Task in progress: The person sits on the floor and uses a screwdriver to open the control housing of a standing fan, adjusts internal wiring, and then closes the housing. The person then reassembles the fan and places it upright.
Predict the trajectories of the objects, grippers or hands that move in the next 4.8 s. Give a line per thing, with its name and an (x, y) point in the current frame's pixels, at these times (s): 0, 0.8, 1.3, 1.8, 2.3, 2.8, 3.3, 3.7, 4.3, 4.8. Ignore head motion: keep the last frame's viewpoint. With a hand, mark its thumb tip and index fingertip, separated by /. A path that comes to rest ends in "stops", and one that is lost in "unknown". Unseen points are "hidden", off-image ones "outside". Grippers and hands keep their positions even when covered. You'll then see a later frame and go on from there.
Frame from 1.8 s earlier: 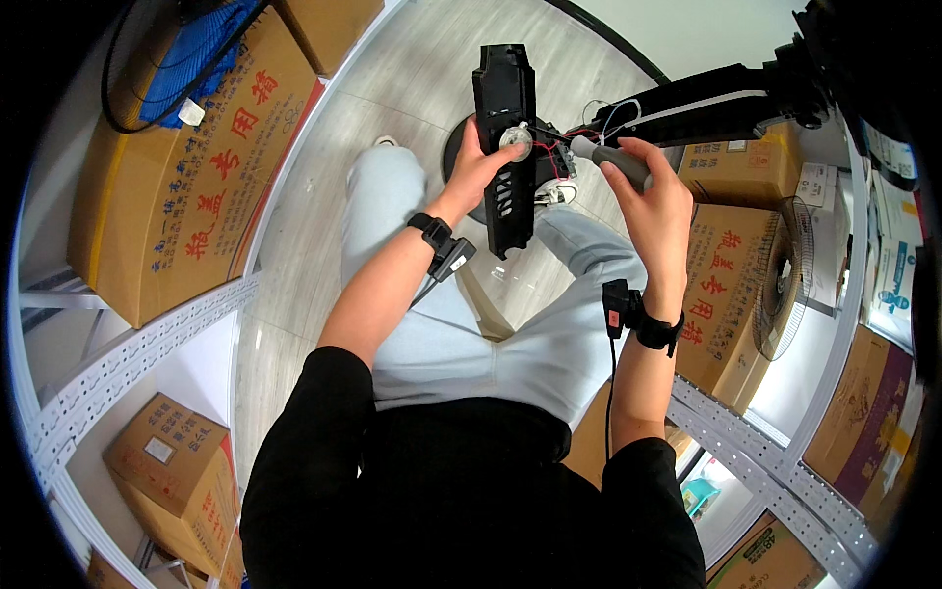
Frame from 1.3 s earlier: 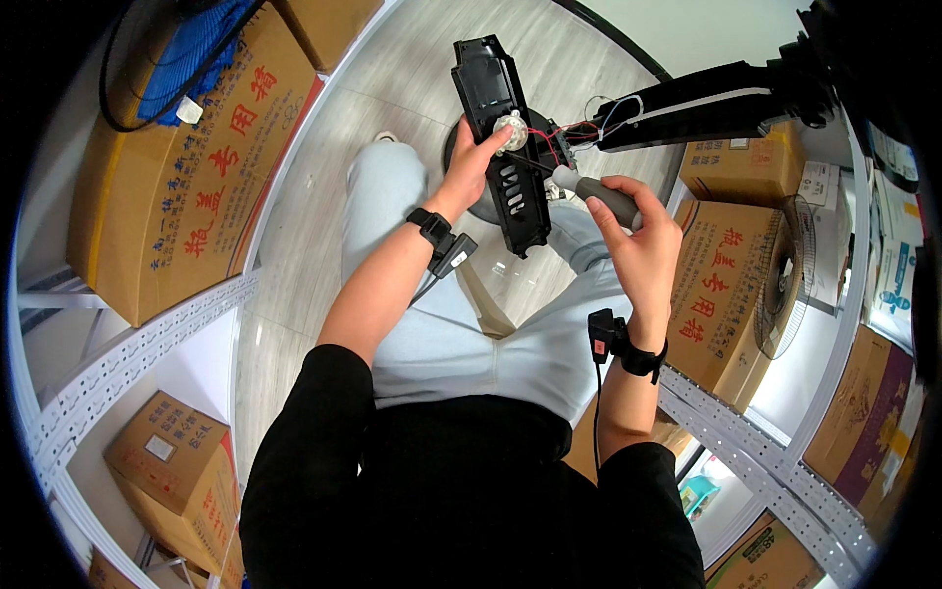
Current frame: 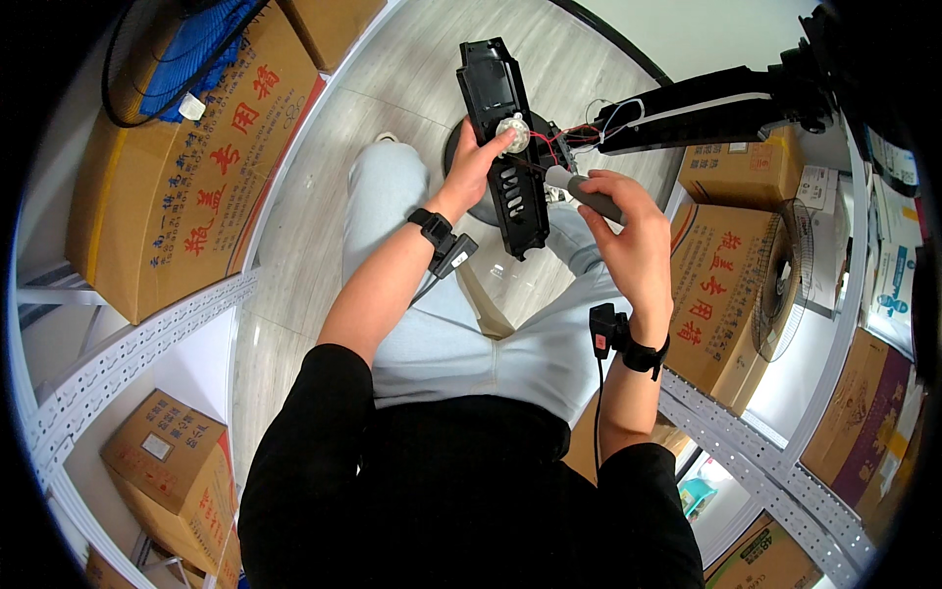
black fan control housing cover: (505, 147) (505, 151) (501, 148) (495, 147) (489, 135) (483, 131) (483, 129) (480, 128) (491, 128) (494, 126)
gray-handled screwdriver: (568, 181) (566, 183) (579, 189) (683, 225) (612, 257) (580, 187) (577, 176) (596, 199) (574, 201) (565, 203)
black wired push-button switch block: (561, 147) (561, 147) (561, 147) (561, 147) (561, 147) (566, 152) (565, 155) (561, 176) (526, 165) (521, 172)
left hand: (513, 133)/(498, 109) (517, 137)/(501, 114) (512, 132)/(497, 111) (475, 106)/(466, 108) (473, 111)/(469, 98) (467, 105)/(470, 101) (463, 105)/(468, 101) (467, 106)/(463, 102) (494, 120)/(486, 102) (517, 145)/(499, 106)
right hand: (588, 209)/(591, 186) (581, 201)/(592, 176) (598, 201)/(610, 184) (688, 258)/(669, 229) (594, 266)/(591, 252) (571, 185)/(584, 171) (568, 177)/(581, 167) (577, 197)/(585, 194) (542, 197)/(550, 190) (537, 200)/(549, 192)

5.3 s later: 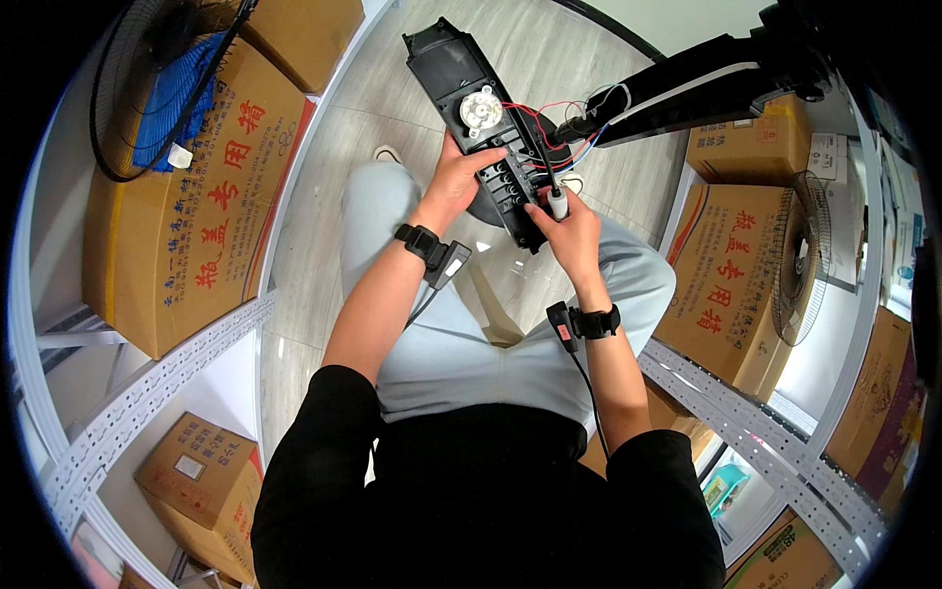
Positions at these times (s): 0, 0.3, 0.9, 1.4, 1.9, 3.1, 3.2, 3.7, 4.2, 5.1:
black fan control housing cover: (480, 133) (479, 133) (481, 136) (483, 136) (484, 139) (497, 151) (495, 150) (488, 147) stops
gray-handled screwdriver: (558, 206) (550, 206) (584, 208) (568, 206) (600, 217) (567, 198) stops
left hand: (503, 151)/(485, 111) (500, 154)/(484, 114) (495, 151)/(484, 116) (498, 153)/(485, 115) (493, 152)/(486, 115) (507, 166)/(497, 126) (505, 164)/(495, 127) (495, 154)/(489, 125) (494, 152)/(490, 120) (493, 154)/(482, 118)
right hand: (530, 207)/(543, 196) (526, 210)/(540, 195) (551, 203)/(569, 195) (536, 206)/(566, 193) (572, 210)/(576, 209) (550, 208)/(556, 179) (550, 211)/(559, 179) (545, 214)/(555, 181) (543, 216)/(553, 183) (549, 220)/(559, 188)

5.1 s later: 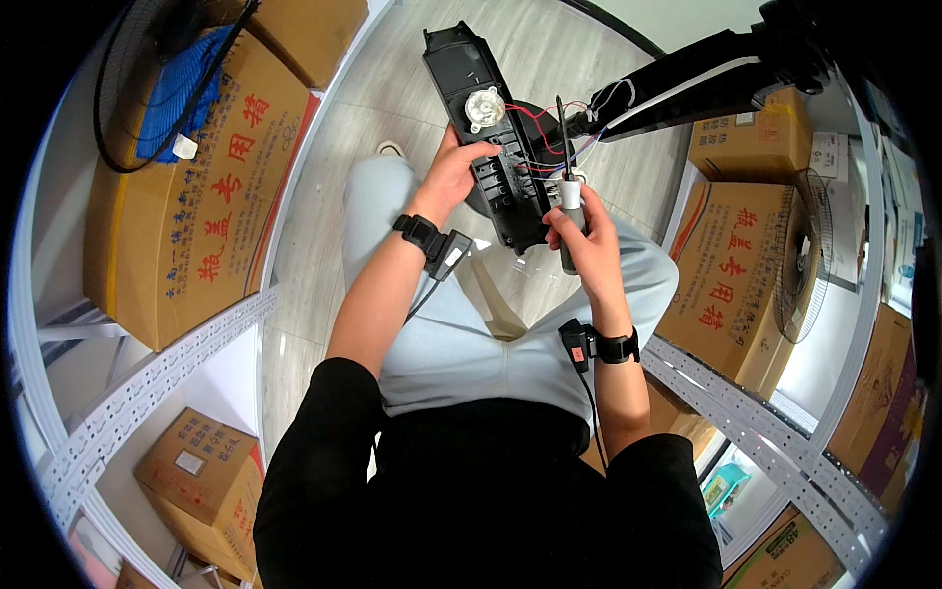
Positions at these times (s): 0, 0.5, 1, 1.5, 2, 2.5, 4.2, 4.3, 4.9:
gray-handled screwdriver: (570, 197) (563, 194) (561, 196) (561, 197) (559, 186) (549, 125) (576, 155) stops
left hand: (496, 148)/(486, 112) (496, 146)/(487, 111) (494, 142)/(484, 111) (495, 142)/(485, 116) (495, 143)/(486, 114) (496, 146)/(490, 111) (471, 114)/(448, 87) (470, 113)/(448, 86) (474, 117)/(484, 109)
right hand: (552, 212)/(562, 181) (546, 209)/(559, 172) (544, 212)/(558, 175) (545, 211)/(559, 176) (548, 212)/(559, 171) (550, 161)/(561, 124) (618, 173)/(613, 156) stops

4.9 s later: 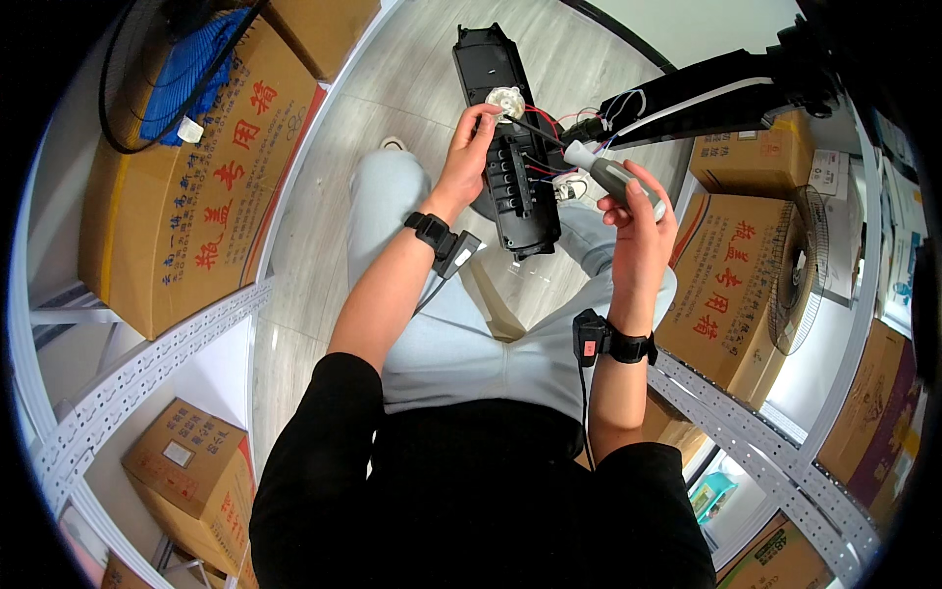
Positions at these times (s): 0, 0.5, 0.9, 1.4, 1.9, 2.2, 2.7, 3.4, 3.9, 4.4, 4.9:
gray-handled screwdriver: (589, 161) (582, 158) (589, 160) (582, 162) (577, 163) (577, 163) (569, 164) (550, 168) (588, 164) (570, 157) (569, 157)
left hand: (489, 117)/(499, 111) (499, 122)/(507, 116) (487, 115)/(504, 115) (485, 114)/(503, 113) (485, 114)/(503, 114) (485, 114)/(503, 114) (478, 112)/(498, 113) (470, 107)/(491, 100) (513, 147)/(492, 90) (517, 150)/(500, 92) (519, 153)/(506, 95)
right hand: (634, 182)/(628, 163) (628, 177)/(621, 158) (635, 181)/(626, 162) (626, 182)/(618, 165) (622, 185)/(613, 165) (622, 186)/(614, 167) (608, 191)/(604, 168) (570, 209)/(577, 181) (609, 188)/(625, 168) (589, 167)/(603, 152) (587, 168)/(601, 154)

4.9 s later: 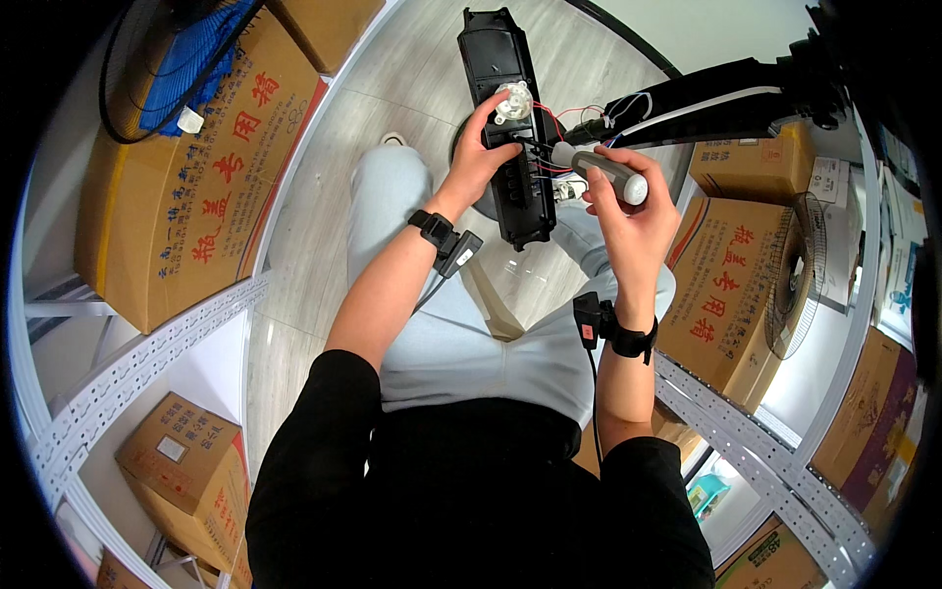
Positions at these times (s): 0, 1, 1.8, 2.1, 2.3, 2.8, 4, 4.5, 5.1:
left hand: (522, 152)/(510, 93) (522, 151)/(512, 95) (521, 153)/(515, 97) (522, 153)/(516, 97) (522, 155)/(517, 98) (522, 155)/(517, 100) (524, 154)/(517, 98) (525, 155)/(517, 98) (523, 153)/(487, 84)
right hand: (592, 170)/(606, 156) (582, 153)/(617, 130) (579, 165)/(613, 138) (597, 156)/(625, 130) (603, 164)/(627, 138) (611, 171)/(630, 148) (591, 165)/(616, 143) (603, 168)/(619, 146) (602, 161)/(630, 150)

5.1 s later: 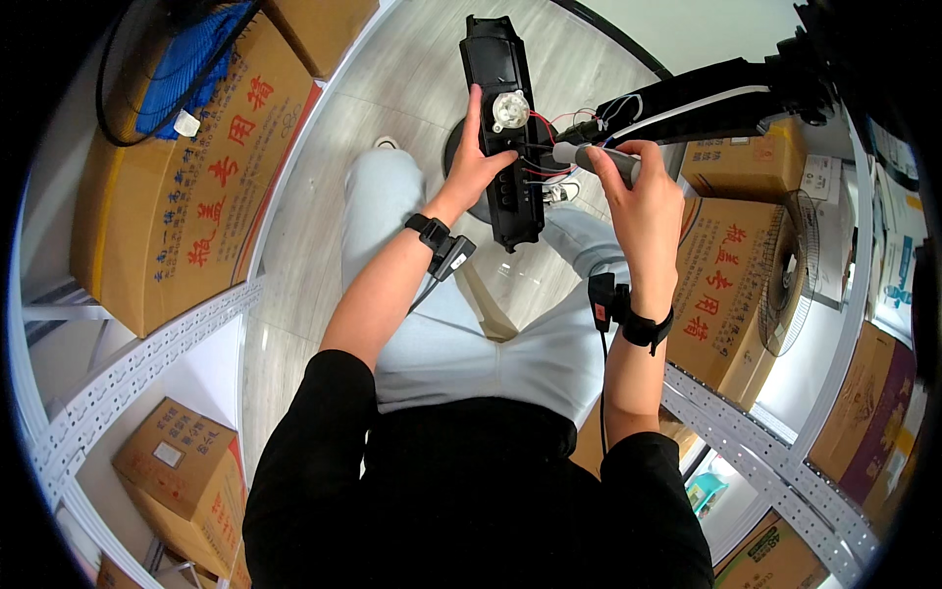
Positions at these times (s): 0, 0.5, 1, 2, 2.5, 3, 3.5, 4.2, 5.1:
gray-handled screwdriver: (574, 155) (572, 153) (571, 154) (569, 160) (570, 163) (573, 166) (585, 130) (587, 170) (584, 173)
right hand: (594, 162)/(621, 150) (591, 163)/(620, 150) (586, 165)/(621, 153) (587, 173)/(612, 162) (589, 182)/(609, 165) (591, 185)/(608, 167) (596, 159)/(617, 146) (602, 198)/(620, 182) (600, 201)/(617, 186)

